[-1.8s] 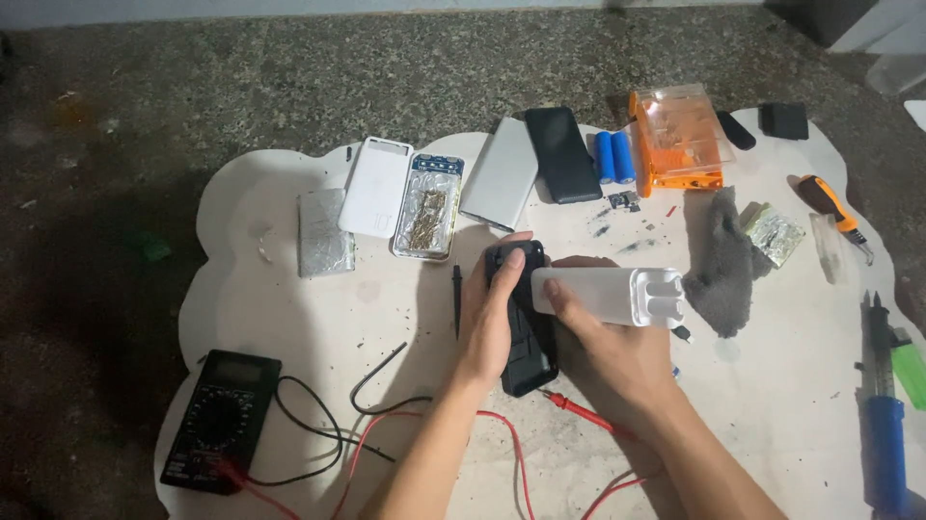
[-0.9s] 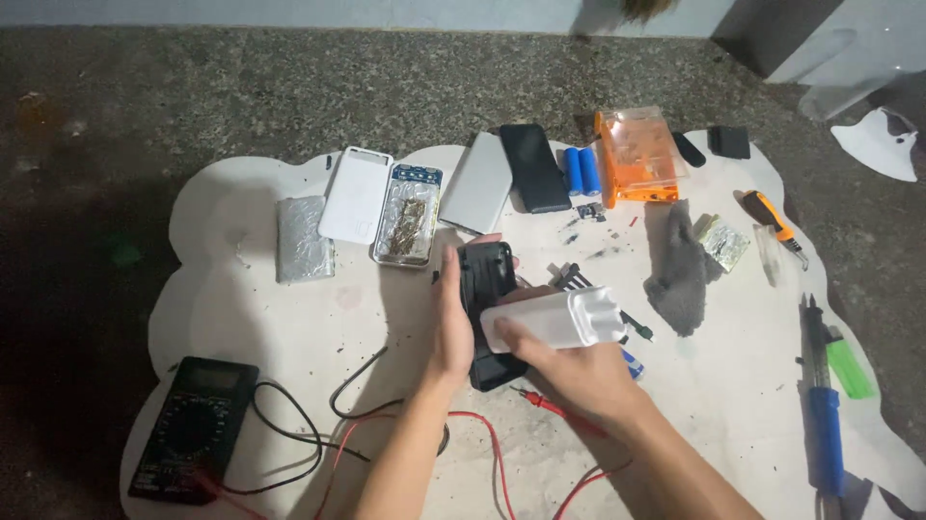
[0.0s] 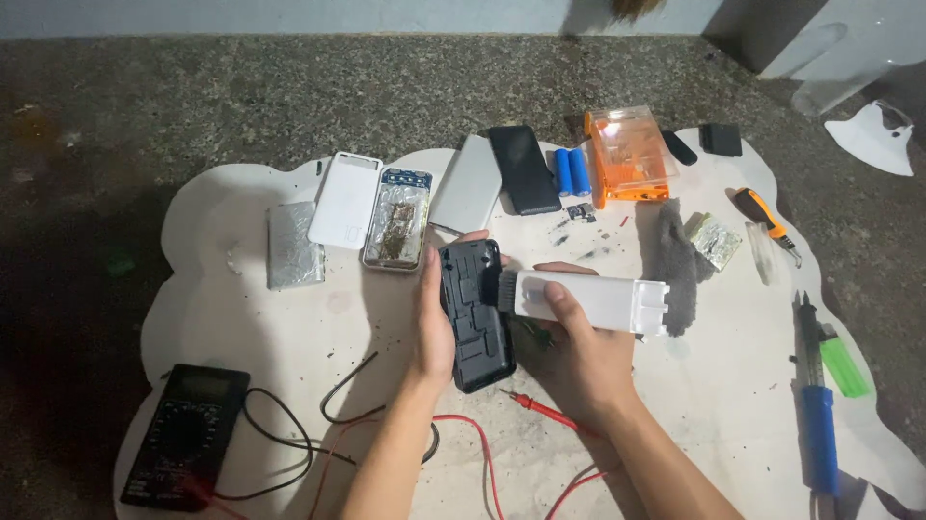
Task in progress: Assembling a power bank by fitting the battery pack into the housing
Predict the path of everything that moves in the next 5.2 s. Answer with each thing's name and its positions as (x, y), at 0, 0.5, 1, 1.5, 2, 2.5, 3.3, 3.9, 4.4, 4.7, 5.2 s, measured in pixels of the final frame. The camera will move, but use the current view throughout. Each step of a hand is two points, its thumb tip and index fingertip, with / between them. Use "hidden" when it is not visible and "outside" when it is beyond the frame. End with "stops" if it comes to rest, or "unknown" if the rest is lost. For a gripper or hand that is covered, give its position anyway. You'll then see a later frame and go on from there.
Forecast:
black power bank housing shell: (476, 315) (475, 316) (472, 315) (487, 321) (479, 316) (482, 319) (502, 319) (490, 321) stops
white cleaning brush: (584, 302) (580, 301) (587, 298) (596, 300) (590, 302) (584, 308) (585, 308) (571, 318) stops
left hand: (434, 246)/(485, 231) (433, 251)/(483, 234) (427, 253)/(477, 234) (457, 259)/(500, 243) (445, 256)/(489, 238) (455, 258)/(494, 243) (485, 271)/(506, 245) (470, 269)/(493, 244) stops
right hand: (530, 295)/(529, 277) (541, 290)/(546, 270) (550, 293)/(543, 271) (553, 290)/(547, 270) (547, 290)/(543, 272) (540, 301)/(545, 272) (537, 290)/(545, 261) (526, 304)/(531, 271) (520, 302)/(525, 274) stops

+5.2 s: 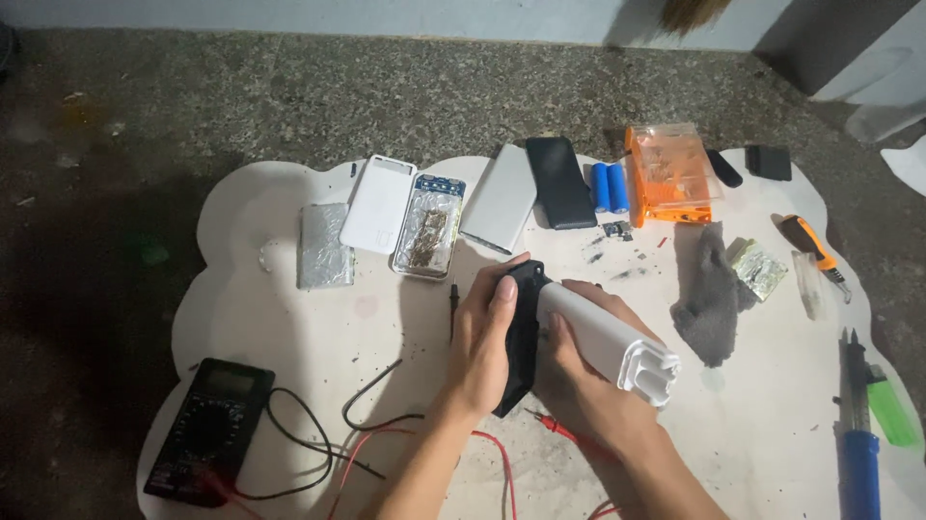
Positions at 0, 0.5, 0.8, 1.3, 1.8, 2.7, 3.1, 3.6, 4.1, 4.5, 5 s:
black power bank housing shell: (521, 338) (522, 343) (519, 340) (516, 343) (521, 344) (498, 330) (520, 338) (512, 334) (506, 330) (512, 335) (505, 333)
white cleaning brush: (606, 341) (607, 346) (604, 337) (596, 332) (589, 322) (572, 354) (613, 341) (599, 343) (600, 341) (611, 339) (591, 346)
left hand: (505, 283)/(527, 257) (507, 288)/(528, 262) (500, 280)/(526, 260) (488, 279)/(523, 258) (490, 277)/(536, 264) (460, 280)/(469, 257) (489, 279)/(533, 267) (512, 282)/(519, 256) (502, 278)/(508, 252) (488, 275)/(524, 259) (477, 267)/(517, 261)
right hand: (556, 320)/(558, 293) (557, 327)/(562, 297) (553, 322)/(557, 296) (546, 331)/(547, 308) (540, 320)/(543, 280) (531, 375)/(525, 376) (559, 321)/(563, 288) (551, 322)/(549, 292) (550, 327)/(544, 303) (558, 322)/(565, 289) (543, 339)/(541, 312)

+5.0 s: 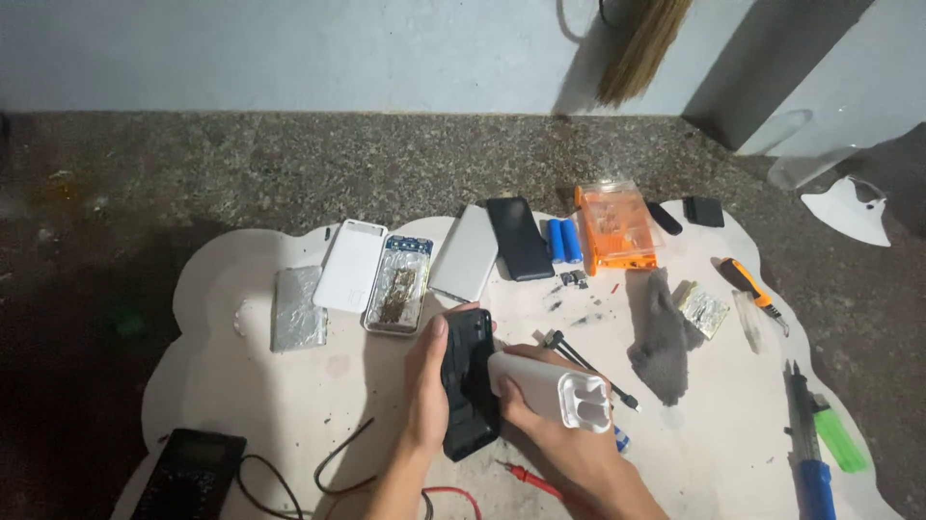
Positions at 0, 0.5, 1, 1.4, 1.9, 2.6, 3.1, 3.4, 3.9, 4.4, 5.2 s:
black power bank housing shell: (469, 383) (485, 385) (461, 370) (459, 365) (471, 358) (499, 376) (431, 359) (451, 364) (461, 375) stops
white cleaning brush: (548, 390) (581, 388) (597, 383) (536, 405) (585, 385) (614, 345) (597, 372) (514, 437) (530, 416) (545, 411) (553, 395)
left hand: (438, 321)/(478, 312) (456, 334)/(494, 312) (425, 315)/(462, 290) (420, 312)/(460, 289) (489, 363)/(479, 295) (542, 405)/(517, 330) (369, 314)/(409, 278) (406, 320)/(452, 291) (423, 324)/(470, 301) (422, 321)/(466, 298) (417, 319)/(459, 295)
right hand: (503, 386)/(502, 360) (533, 357)/(545, 325) (550, 361)/(555, 326) (485, 401)/(483, 381) (544, 387)/(540, 380) (561, 342)/(558, 317) (548, 370)/(540, 351) (461, 441)/(454, 413) (478, 406)/(480, 374) (491, 404)/(493, 369) (532, 387)/(519, 360)

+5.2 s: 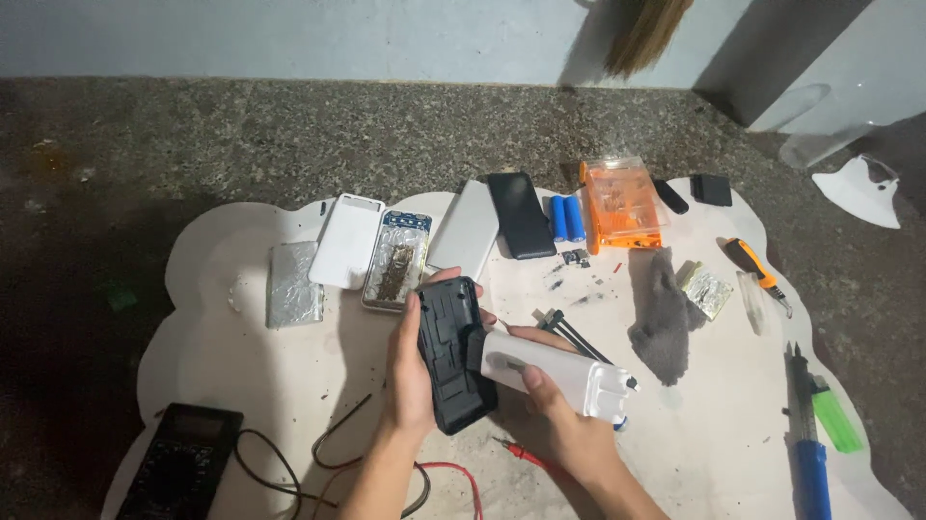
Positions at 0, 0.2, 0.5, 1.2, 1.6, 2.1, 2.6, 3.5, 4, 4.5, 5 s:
black power bank housing shell: (454, 354) (461, 362) (480, 368) (475, 369) (489, 381) (419, 356) (445, 375) (434, 359) (469, 351) (446, 342) (466, 348)
white cleaning brush: (550, 376) (547, 378) (547, 394) (613, 349) (544, 385) (560, 371) (553, 377) (581, 355) (558, 375) (539, 404) (550, 398)
left hand: (413, 297)/(457, 273) (429, 303)/(474, 282) (452, 311)/(496, 295) (439, 302)/(483, 288) (461, 317)/(500, 301) (378, 303)/(449, 288) (445, 315)/(509, 287) (416, 299)/(459, 263) (436, 306)/(466, 266) (400, 296)/(431, 263) (433, 307)/(464, 273)
right hand: (530, 367)/(517, 339) (521, 369)/(517, 334) (513, 391)/(498, 361) (599, 345)/(570, 321) (511, 378)/(514, 346) (531, 374)/(512, 348) (515, 374)/(516, 328) (537, 351)/(544, 308) (516, 372)/(518, 329) (498, 398)/(495, 372) (510, 391)/(501, 359)

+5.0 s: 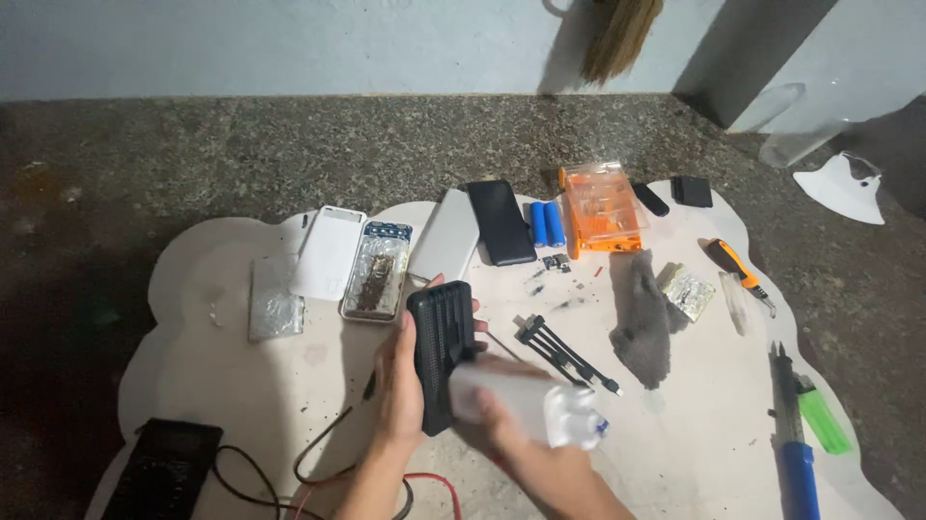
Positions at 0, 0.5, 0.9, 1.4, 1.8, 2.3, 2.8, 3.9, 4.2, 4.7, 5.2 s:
black power bank housing shell: (441, 355) (442, 356) (445, 358) (453, 364) (452, 361) (431, 358) (440, 358) (464, 371) stops
white cleaning brush: (524, 404) (521, 405) (521, 402) (540, 388) (531, 391) (535, 390) (534, 385) (560, 385) (555, 382) (560, 382) (572, 372)
left hand: (406, 314)/(441, 280) (405, 314)/(441, 279) (410, 316)/(445, 283) (417, 316)/(458, 288) (422, 315)/(455, 287) (384, 310)/(432, 281) (400, 316)/(441, 283) (434, 325)/(471, 295) stops
right hand: (482, 398)/(477, 365) (480, 402)/(481, 365) (475, 395)/(473, 360) (497, 378)/(502, 344) (487, 384)/(490, 350) (506, 390)/(512, 383) (498, 379)/(499, 355) (519, 369)/(521, 342) (514, 369)/(520, 342) (517, 365)/(525, 339) (537, 353)/(534, 329)

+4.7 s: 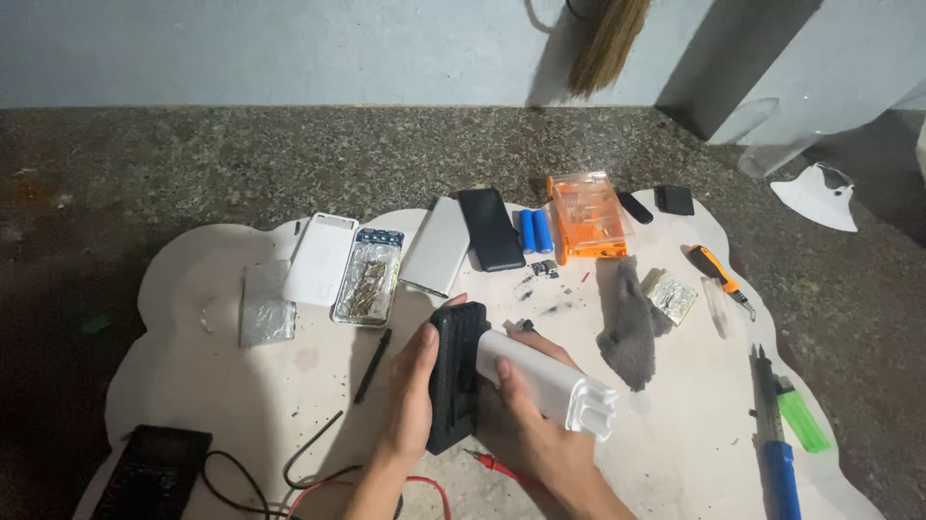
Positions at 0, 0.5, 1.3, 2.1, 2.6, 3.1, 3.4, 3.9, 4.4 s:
black power bank housing shell: (457, 377) (456, 377) (444, 374) (432, 371) (422, 362) (425, 362) (437, 368) (449, 377) (445, 377)
white cleaning brush: (544, 383) (556, 373) (530, 383) (535, 391) (525, 391) (492, 435) (521, 404) (536, 393) (524, 396)
left hand: (429, 330)/(464, 301) (426, 329)/(459, 302) (415, 326)/(449, 296) (392, 317)/(438, 291) (381, 318)/(423, 285) (388, 319)/(427, 285) (399, 321)/(438, 288) (420, 327)/(460, 300) (421, 327)/(459, 299)
right hand: (502, 367)/(510, 342) (522, 354)/(519, 332) (494, 369)/(497, 345) (510, 385)/(514, 383) (502, 383)/(500, 382) (445, 430)/(451, 394) (479, 395)/(484, 362) (491, 376)/(502, 347) (482, 385)/(488, 355)

